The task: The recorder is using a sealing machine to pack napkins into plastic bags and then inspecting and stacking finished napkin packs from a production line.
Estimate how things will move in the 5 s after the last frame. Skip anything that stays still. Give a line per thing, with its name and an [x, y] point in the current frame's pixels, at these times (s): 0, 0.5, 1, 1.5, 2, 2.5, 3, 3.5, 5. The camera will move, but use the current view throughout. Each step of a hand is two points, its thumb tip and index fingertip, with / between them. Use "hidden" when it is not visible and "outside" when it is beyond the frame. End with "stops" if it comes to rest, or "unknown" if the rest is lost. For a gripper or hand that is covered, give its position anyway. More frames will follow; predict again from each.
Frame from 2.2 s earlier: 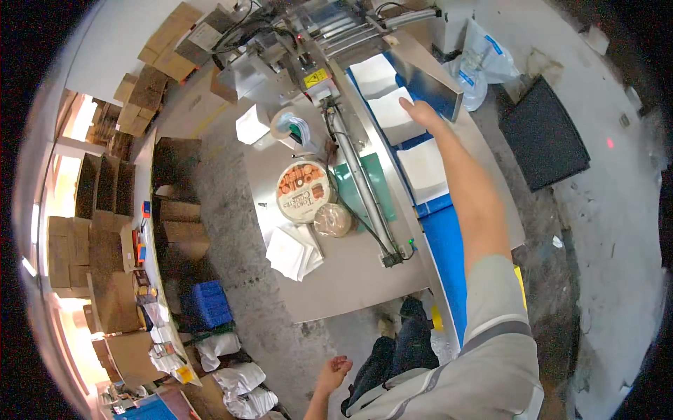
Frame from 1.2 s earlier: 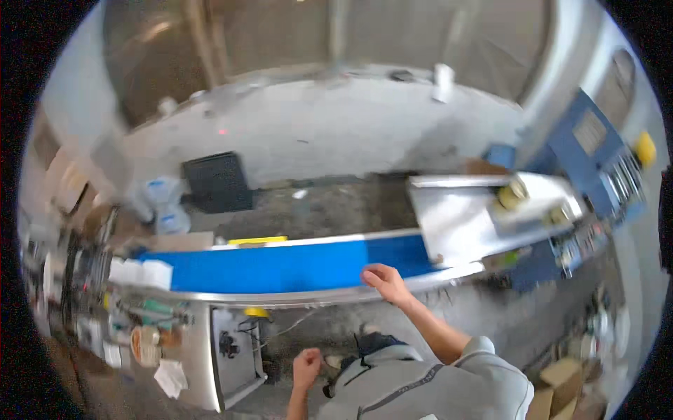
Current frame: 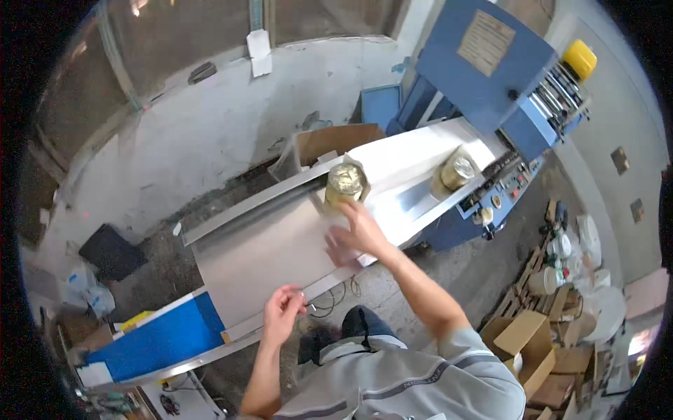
tape-wrapped cylindrical weight: [345, 185] [358, 204] [374, 226] [424, 196] stops
white napkin stack with gold logo: hidden hidden [363, 172] [334, 189] [244, 263] [247, 254] stops
white napkin stack with gold logo: hidden hidden hidden hidden hidden hidden [388, 160] [317, 200] [297, 214]
left hand: [302, 297]/[303, 288] [322, 186]/[319, 191] [377, 159]/[338, 160] [324, 191]/[311, 181] [223, 269]/[217, 256] [380, 157]/[353, 164] [399, 157]/[366, 146] [302, 203]/[287, 194] [415, 147]/[381, 140]
right hand: [339, 230]/[338, 205] [348, 236]/[336, 201] [409, 226]/[395, 202] [399, 190]/[386, 179] [401, 177]/[392, 170] [401, 194]/[392, 178] [432, 185]/[419, 176] [420, 170]/[409, 160] [454, 169]/[440, 161]

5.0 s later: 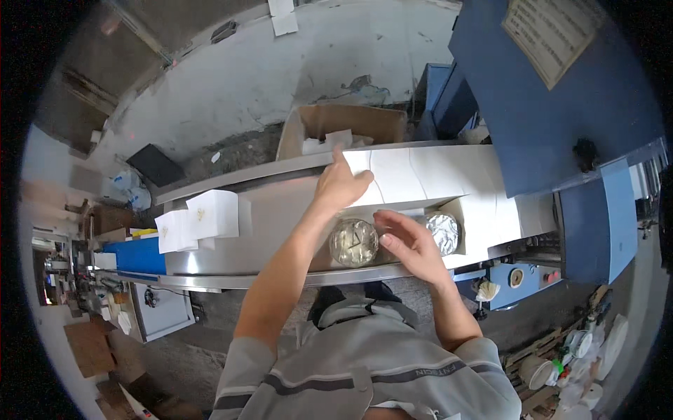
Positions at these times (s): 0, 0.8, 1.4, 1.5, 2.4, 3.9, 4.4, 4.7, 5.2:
white napkin stack with gold logo: [360, 176] [257, 202] [244, 203] stops
white napkin stack with gold logo: hidden hidden hidden [394, 176] [328, 189] [297, 194] stops
white napkin stack with gold logo: hidden hidden hidden hidden hidden [428, 180] [400, 171] [346, 156] [283, 202]
left hand: [372, 175]/[333, 150] [256, 200]/[241, 186] [358, 178]/[333, 164] [404, 167]/[364, 148] [305, 188]/[298, 168] [446, 166]/[411, 142] [390, 155]/[385, 144] [303, 154]/[313, 127] [242, 201]/[252, 162]
right hand: [386, 240]/[383, 214] [376, 207]/[374, 188] [370, 221]/[369, 199] [387, 227]/[385, 204] [416, 204]/[414, 186] [406, 254]/[405, 229] [356, 253]/[364, 212] [394, 202]/[412, 183] [410, 188]/[430, 163]

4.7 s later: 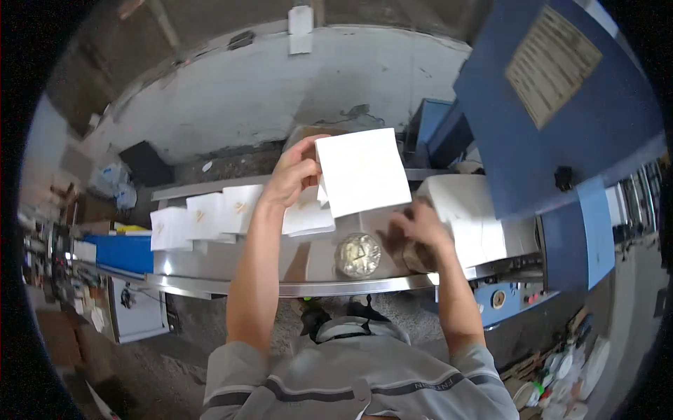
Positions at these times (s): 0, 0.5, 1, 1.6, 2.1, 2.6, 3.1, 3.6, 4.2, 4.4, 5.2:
tape-wrapped cylindrical weight: [359, 255] [359, 255] [359, 255] [359, 255] [359, 255] [359, 255] [359, 255] [342, 250] [434, 205] stops
white napkin stack with gold logo: [362, 171] [304, 206] [261, 205] [216, 199] [208, 203] stops
white napkin stack with gold logo: hidden hidden hidden hidden hidden hidden [452, 192] [418, 183] [341, 215] [354, 253] [362, 314]
left hand: [322, 165]/[333, 141] [259, 201]/[273, 165] [232, 209]/[240, 182] [198, 201]/[205, 182] [186, 217]/[184, 206] [443, 186]/[414, 174] [461, 185]/[443, 186] [399, 171]/[404, 158] [306, 209]/[321, 175] [319, 244]/[341, 209] [341, 303]/[334, 259]
right hand: [394, 219]/[410, 204] [409, 207]/[427, 187] [410, 208]/[429, 188] [412, 208]/[430, 187] [414, 213]/[433, 192] [415, 238]/[437, 208] [393, 284]/[408, 251] [350, 272]/[352, 231] [429, 204]/[438, 175] [411, 222]/[388, 218] [395, 311]/[398, 270]

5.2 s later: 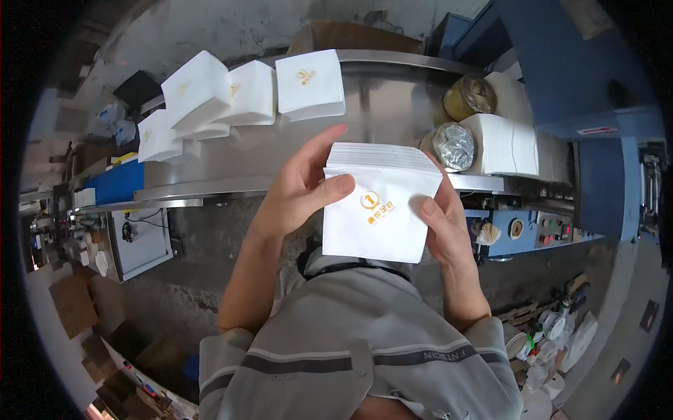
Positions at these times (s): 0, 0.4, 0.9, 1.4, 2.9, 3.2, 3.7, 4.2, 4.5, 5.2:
white napkin stack with gold logo: [379, 204] [254, 302] [255, 351] [334, 327] [163, 284] [137, 260] [109, 238] [86, 242] [81, 207] [95, 197]
left hand: [352, 182]/[345, 132] [263, 259]/[270, 189] [261, 301]/[269, 235] [312, 271]/[323, 234] [175, 272]/[179, 246] [150, 255]/[151, 234] [124, 242]/[123, 227] [97, 241]/[101, 233] [113, 254]/[117, 253] [136, 263]/[142, 266]
right hand: [423, 201]/[424, 157] [333, 286]/[367, 209] [323, 330]/[363, 252] [375, 296]/[399, 249] [190, 264]/[214, 231] [164, 230]/[174, 223] [127, 229]/[140, 200] [97, 223]/[104, 203] [90, 192]/[96, 182] [101, 189]/[111, 180]

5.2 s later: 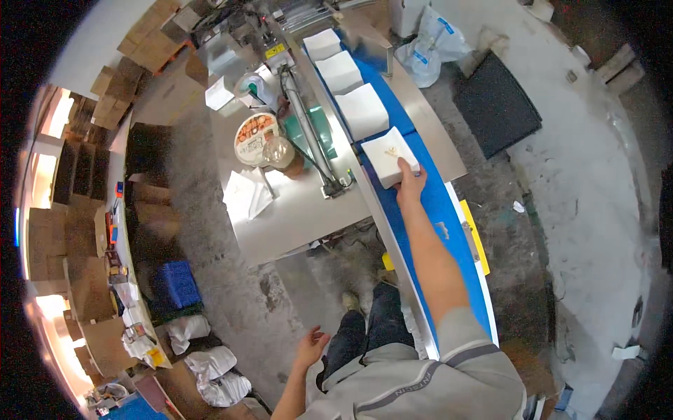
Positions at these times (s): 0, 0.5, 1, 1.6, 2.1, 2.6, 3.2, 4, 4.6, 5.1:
left hand: [331, 337]/[322, 327] [341, 327]/[341, 315] [460, 416]/[467, 408] outside outside outside outside outside outside outside
right hand: [405, 160]/[419, 163] [459, 253]/[456, 249] outside outside outside outside outside outside outside outside

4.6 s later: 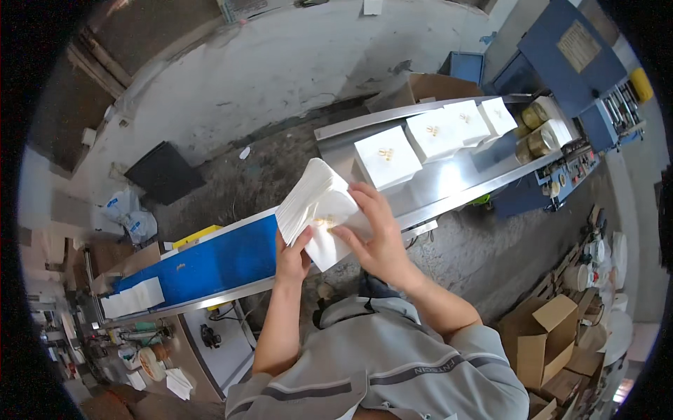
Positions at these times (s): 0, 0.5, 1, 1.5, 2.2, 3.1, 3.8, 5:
white napkin stack with gold logo: [319, 213] [345, 195] [345, 198] [336, 227] [345, 232] [364, 270] [455, 366] [586, 315]
left hand: [313, 229]/[304, 207] [311, 216]/[317, 202] [327, 230]/[306, 197] [313, 221]/[317, 211] [320, 232]/[321, 214] [333, 268]/[327, 238] [421, 346]/[427, 327] [575, 304]/[565, 302]
right hand: [344, 231]/[354, 194] [331, 265]/[342, 216] [363, 233]/[389, 160] [369, 206]/[358, 180] [368, 208]/[351, 205] [366, 259]/[378, 225] [450, 360]/[448, 330] [574, 318]/[569, 310]

